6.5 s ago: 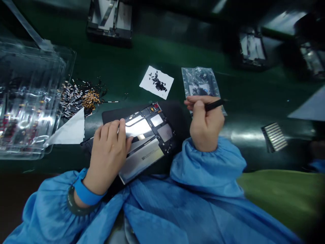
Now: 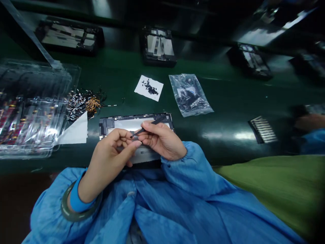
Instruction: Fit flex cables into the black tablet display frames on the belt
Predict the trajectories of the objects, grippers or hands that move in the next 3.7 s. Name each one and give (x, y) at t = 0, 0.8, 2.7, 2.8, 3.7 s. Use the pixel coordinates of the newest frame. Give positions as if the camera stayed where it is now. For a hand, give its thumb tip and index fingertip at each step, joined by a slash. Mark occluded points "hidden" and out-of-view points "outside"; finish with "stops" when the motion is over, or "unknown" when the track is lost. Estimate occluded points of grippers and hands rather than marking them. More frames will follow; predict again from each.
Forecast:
black tweezers: (150, 125) (159, 109) (168, 109) (168, 109) (122, 140)
left hand: (142, 143)/(132, 140) (87, 130)/(81, 128) unknown
right hand: (137, 122)/(139, 128) (142, 108)/(143, 112) (151, 105)/(153, 110) (151, 105)/(154, 109) (115, 129)/(109, 126)

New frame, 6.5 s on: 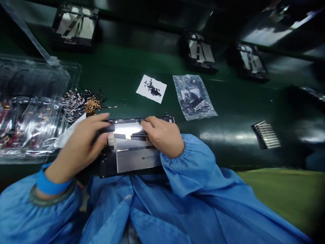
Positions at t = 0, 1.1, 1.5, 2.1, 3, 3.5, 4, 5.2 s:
black tweezers: (139, 135) (156, 137) (156, 138) (191, 131) (195, 141) (195, 141) (199, 140) hidden
black tablet display frame: (135, 146) (135, 146) (135, 146) (142, 146) (86, 97) (92, 103) (149, 146) outside
black foam pad: hidden hidden hidden (186, 149) (153, 145) (155, 146) (186, 158) hidden
left hand: (105, 135)/(112, 127) (129, 130)/(143, 125) (129, 130)/(142, 125) (137, 125)/(137, 119) (125, 117)/(132, 138) (126, 115)/(126, 135) (134, 118)/(129, 105) (119, 109)/(115, 100)
right hand: (150, 126)/(144, 126) (161, 127)/(153, 124) (160, 127)/(152, 124) (184, 128)/(181, 124) (181, 147)/(172, 141) (180, 148)/(173, 145) (185, 139)/(176, 125) unknown

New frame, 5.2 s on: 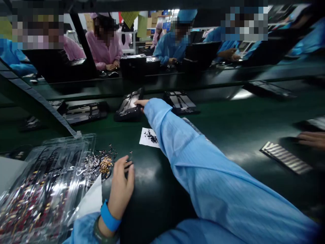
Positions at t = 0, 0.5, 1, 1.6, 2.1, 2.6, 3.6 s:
black tweezers: hidden hidden (243, 159) (232, 152) (235, 152) (231, 152) (170, 180)
black tablet display frame: hidden (136, 156) (141, 177) (145, 197) (146, 199) (150, 199) (156, 204)
left hand: (130, 166)/(126, 157) (107, 168)/(106, 159) unknown

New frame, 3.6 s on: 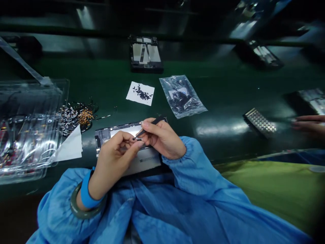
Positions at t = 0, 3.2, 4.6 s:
black tweezers: (150, 126) hidden (149, 112)

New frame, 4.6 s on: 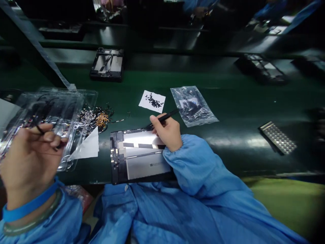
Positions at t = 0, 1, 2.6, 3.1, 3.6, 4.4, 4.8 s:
black tweezers: (162, 119) (124, 162) (166, 133) (152, 140) (147, 143) (148, 143) (150, 142)
thin black flex cable: hidden (121, 131) hidden hidden hidden (147, 130) (149, 129)
right hand: (151, 117)/(153, 123) (127, 147)/(122, 142) (147, 131)/(146, 135) (157, 132)/(149, 128) (155, 133)/(149, 132) (153, 132)/(149, 133) (157, 133)/(151, 133)

